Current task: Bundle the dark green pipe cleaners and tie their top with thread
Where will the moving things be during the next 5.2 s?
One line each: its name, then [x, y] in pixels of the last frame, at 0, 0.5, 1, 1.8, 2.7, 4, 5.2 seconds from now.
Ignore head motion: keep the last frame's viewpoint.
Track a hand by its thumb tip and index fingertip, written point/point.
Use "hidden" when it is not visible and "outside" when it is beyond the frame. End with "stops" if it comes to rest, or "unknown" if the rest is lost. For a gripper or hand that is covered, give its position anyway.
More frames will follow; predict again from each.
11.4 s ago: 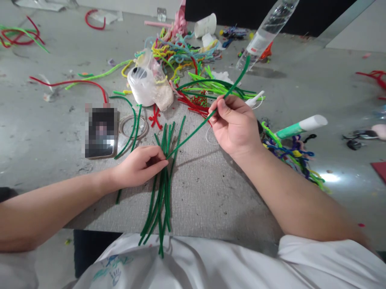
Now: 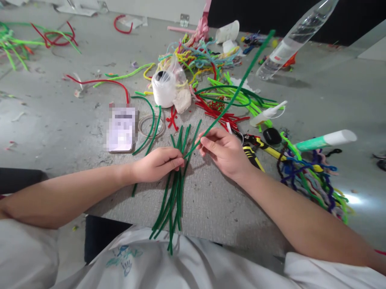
dark green pipe cleaner: [230, 104] [236, 112] [227, 127] [229, 128] [221, 124] [223, 123] [233, 126]
right hand: [194, 142]/[200, 139] [196, 141]/[205, 141] [200, 136]/[203, 139] [203, 135]/[205, 140] [202, 130]/[205, 134] [212, 119]/[220, 124] [216, 116]/[214, 126]

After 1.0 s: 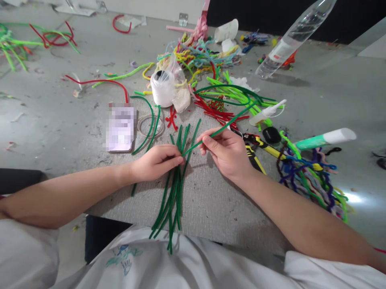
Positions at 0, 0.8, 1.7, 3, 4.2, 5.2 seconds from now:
dark green pipe cleaner: [226, 126] [228, 127] [220, 123] [222, 122] [232, 125] [204, 159]
left hand: [184, 159]/[177, 168] [186, 160]/[178, 172] [184, 161]/[173, 172] [184, 159]/[177, 173] [182, 160]/[174, 172] [121, 117]/[121, 114]
right hand: [198, 136]/[201, 138] [201, 134]/[204, 139] [200, 129]/[204, 133] [211, 119]/[219, 123] [215, 115]/[213, 125] [191, 164]/[195, 151]

